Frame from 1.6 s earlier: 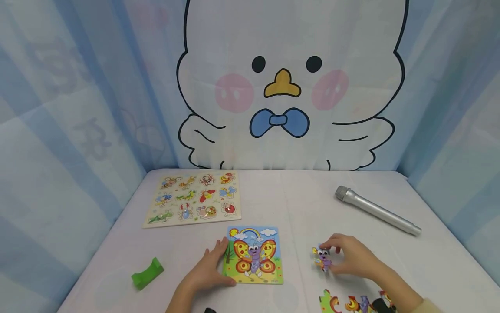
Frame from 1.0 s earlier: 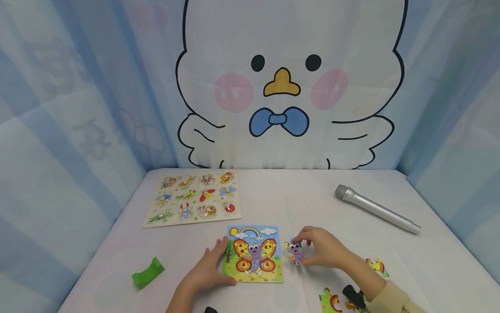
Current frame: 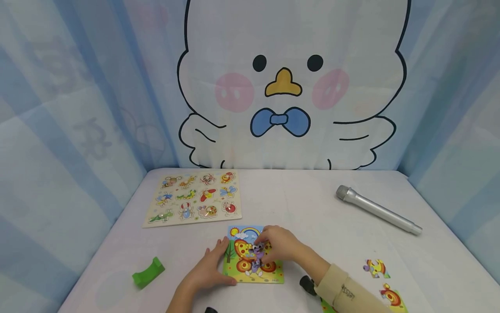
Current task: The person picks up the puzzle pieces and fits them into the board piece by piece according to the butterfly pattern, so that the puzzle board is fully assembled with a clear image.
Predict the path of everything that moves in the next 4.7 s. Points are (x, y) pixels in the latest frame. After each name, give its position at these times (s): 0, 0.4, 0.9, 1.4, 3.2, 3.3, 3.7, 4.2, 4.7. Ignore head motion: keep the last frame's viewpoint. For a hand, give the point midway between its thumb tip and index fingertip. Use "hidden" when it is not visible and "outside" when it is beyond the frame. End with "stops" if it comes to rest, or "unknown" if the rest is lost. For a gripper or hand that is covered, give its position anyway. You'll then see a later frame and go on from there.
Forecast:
right hand: (259, 253) (255, 253) (254, 254) (256, 251) (356, 251) (360, 253) (371, 259) (379, 265) (377, 266)

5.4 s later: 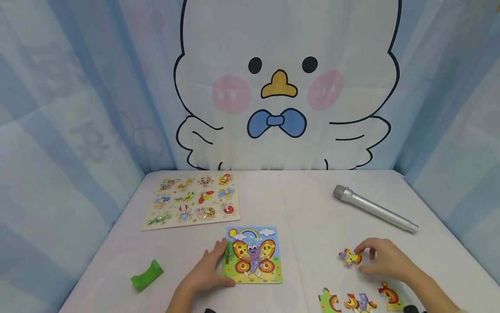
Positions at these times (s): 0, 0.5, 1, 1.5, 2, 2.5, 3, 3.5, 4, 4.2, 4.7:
yellow spotted wing puzzle piece: (352, 257) (325, 250) (295, 246) (272, 249) (266, 248) (266, 248) (266, 248) (270, 244) stops
right hand: (355, 260) (329, 252) (302, 249) (280, 251) (272, 254) (272, 256) (271, 253) (283, 249) (310, 258) (319, 267) (331, 295)

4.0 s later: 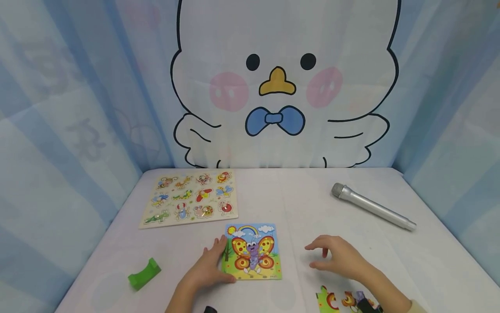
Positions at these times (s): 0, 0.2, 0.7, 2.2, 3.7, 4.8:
green grass and wing puzzle piece: (327, 300) (327, 300) (327, 300) (302, 288) (240, 264) (239, 261)
right hand: (307, 256) (316, 266) (329, 293) (303, 289) (243, 263) (240, 262)

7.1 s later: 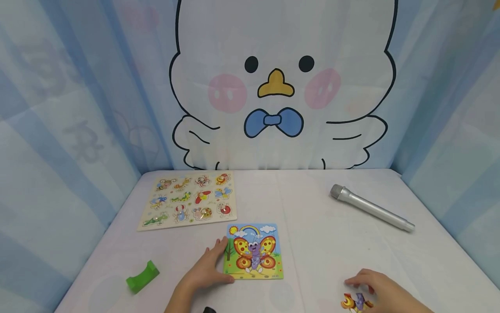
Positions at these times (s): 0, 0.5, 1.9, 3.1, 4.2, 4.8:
purple butterfly body puzzle piece: (357, 303) (356, 303) (292, 269) (252, 263) stops
right hand: (349, 297) (353, 303) (291, 271) (252, 265) (255, 262) (293, 256)

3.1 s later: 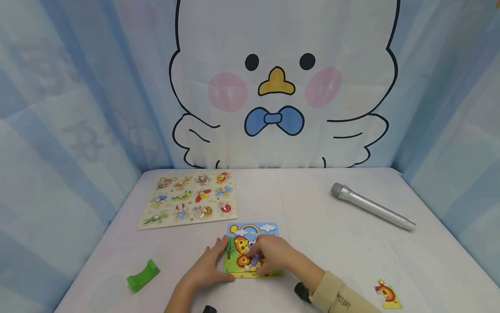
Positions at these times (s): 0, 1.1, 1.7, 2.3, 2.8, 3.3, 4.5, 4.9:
orange wing corner puzzle piece: (388, 295) (388, 295) (388, 295) (388, 295) (388, 295) (387, 293) (331, 273) (305, 265)
right hand: (252, 264) (255, 261) (294, 254) (350, 269) (381, 289) (381, 290) (327, 271) (303, 266)

